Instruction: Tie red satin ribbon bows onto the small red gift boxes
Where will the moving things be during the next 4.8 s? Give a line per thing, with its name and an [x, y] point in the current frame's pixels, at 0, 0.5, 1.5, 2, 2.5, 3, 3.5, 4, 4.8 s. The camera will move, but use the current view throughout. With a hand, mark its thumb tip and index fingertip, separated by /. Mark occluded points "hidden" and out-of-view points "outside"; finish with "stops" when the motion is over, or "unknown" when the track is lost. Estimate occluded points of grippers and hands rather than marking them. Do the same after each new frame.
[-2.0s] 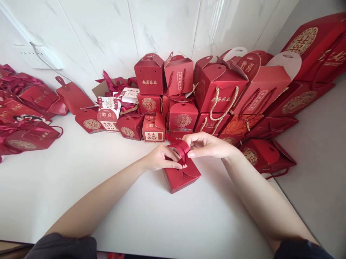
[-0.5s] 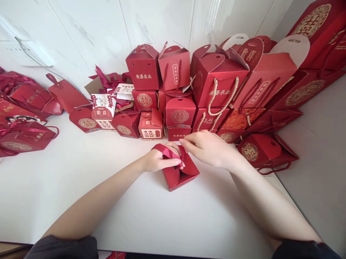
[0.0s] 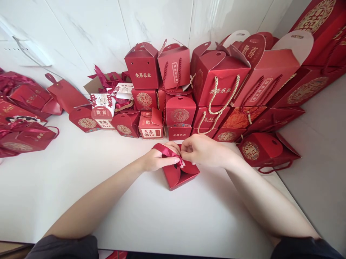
red satin ribbon: [174, 155] [174, 155] [175, 153] [182, 154] [181, 163] [180, 167] [180, 161] stops
left hand: [181, 160]/[184, 168] [180, 160]/[183, 169] [175, 156]/[182, 165] [176, 156]/[183, 168] [175, 156]/[182, 164] [176, 157]/[182, 165] [176, 157]/[181, 165] [173, 152]/[176, 159] [173, 150]/[171, 157]
right hand: [186, 155]/[189, 162] [182, 147]/[195, 159] [182, 146]/[182, 145] [200, 139]/[201, 142] [189, 170]/[190, 173] [183, 172]/[192, 178] [184, 162]/[189, 158] [185, 167]/[184, 157] [179, 168]/[186, 169]

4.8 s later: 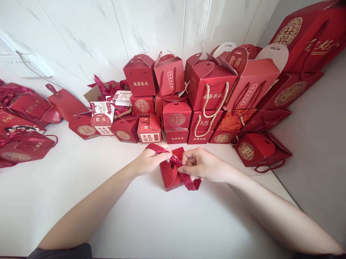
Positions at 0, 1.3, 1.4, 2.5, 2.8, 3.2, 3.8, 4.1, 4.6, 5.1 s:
small red gift box with petal flaps: [175, 170] [175, 167] [176, 168] [180, 171] [181, 170] [182, 169] [182, 171] [183, 171] [182, 169] [182, 168]
red satin ribbon: [177, 163] [157, 167] [158, 167] [169, 164] [175, 162] [182, 157] [177, 162] [177, 159] [178, 160] [177, 162]
left hand: [171, 153]/[170, 161] [172, 156]/[178, 155] [173, 157]/[179, 156] [176, 161]/[179, 161] [177, 162]/[181, 162] [177, 162]/[183, 162] [179, 163]/[184, 163] [177, 158]/[177, 154] [163, 156]/[157, 165] [153, 162]/[150, 166]
right hand: [178, 171]/[185, 171] [180, 156]/[176, 157] [181, 156]/[178, 158] [187, 159]/[177, 152] [191, 153]/[192, 145] [209, 145]/[205, 142] [183, 156]/[186, 162] [186, 161]/[192, 160] [193, 160]/[203, 163] [197, 161]/[207, 166]

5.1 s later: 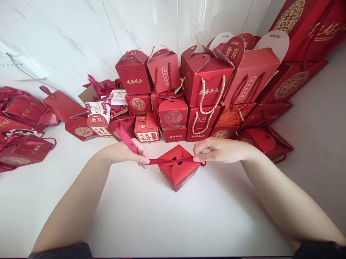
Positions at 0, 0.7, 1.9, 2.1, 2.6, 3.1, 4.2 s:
small red gift box with petal flaps: [179, 168] [179, 167] [177, 172] [182, 171] [184, 167] [171, 166] [167, 166]
red satin ribbon: [174, 161] [175, 163] [177, 168] [182, 167] [184, 165] [171, 158] [169, 163]
left hand: [150, 162]/[147, 166] [155, 153]/[158, 147] [165, 189]/[146, 195] [168, 191]/[144, 199] [186, 189]/[165, 196] [157, 156]/[159, 158] [163, 163]/[155, 154]
right hand: [195, 160]/[205, 164] [196, 162]/[206, 165] [187, 159]/[197, 164] [187, 155]/[196, 160] [186, 154]/[189, 158] [186, 162]/[195, 168] [180, 165]/[190, 174]

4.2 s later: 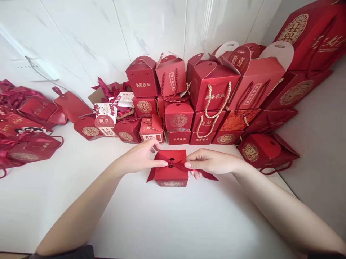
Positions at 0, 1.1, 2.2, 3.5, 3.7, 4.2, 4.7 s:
small red gift box with petal flaps: [172, 168] [174, 175] [177, 176] [179, 184] [177, 184] [176, 185] [174, 184]
red satin ribbon: [174, 164] [172, 170] [175, 170] [173, 178] [171, 177] [170, 177] [168, 181]
left hand: [168, 164]/[160, 155] [162, 170]/[152, 174] [161, 170]/[153, 177] [169, 180]/[167, 185] [171, 172]/[170, 178] [169, 175]/[170, 175] [154, 187]/[152, 191]
right hand: [186, 167]/[194, 176] [182, 166]/[191, 173] [189, 166]/[202, 176] [190, 166]/[200, 176] [188, 168]/[200, 178] stops

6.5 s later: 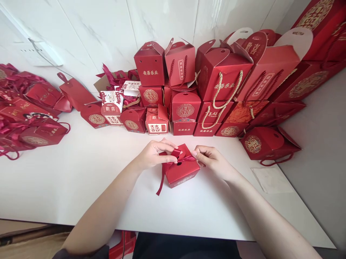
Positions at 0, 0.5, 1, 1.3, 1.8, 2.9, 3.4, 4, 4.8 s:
right hand: [192, 153]/[201, 163] [194, 154]/[201, 164] [192, 160]/[190, 165] [182, 161]/[174, 163] [182, 161]/[172, 163] [182, 154]/[182, 157] [179, 160]/[179, 160] [183, 164]/[181, 167] [184, 162]/[185, 162]

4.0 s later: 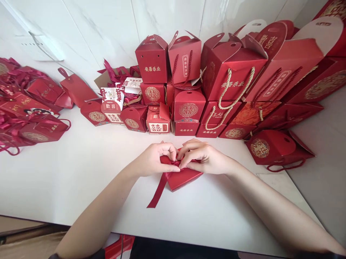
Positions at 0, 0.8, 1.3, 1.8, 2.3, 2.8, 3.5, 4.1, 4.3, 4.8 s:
small red gift box with petal flaps: [182, 173] [182, 171] [183, 172] [182, 172] [181, 172] [179, 167] [179, 167] [180, 164] [179, 161] [182, 163]
red satin ribbon: [175, 165] [180, 166] [180, 166] [180, 165] [184, 164] [182, 162] [180, 161] [180, 159] [180, 155] [183, 158]
left hand: [180, 171]/[174, 162] [172, 164]/[179, 166] [173, 164]/[178, 169] [172, 164]/[177, 168] [173, 162]/[177, 168] [174, 157]/[177, 161] [171, 157]/[169, 164] [162, 161]/[160, 166] [163, 157]/[163, 158] [173, 172]/[180, 174]
right hand: [184, 168]/[181, 171] [186, 165]/[186, 165] [184, 166]/[183, 165] [185, 165]/[183, 164] [184, 158]/[182, 165] [182, 162]/[182, 162] [182, 163]/[185, 164] [196, 155]/[199, 158] [194, 153]/[195, 155] [195, 151]/[190, 150]

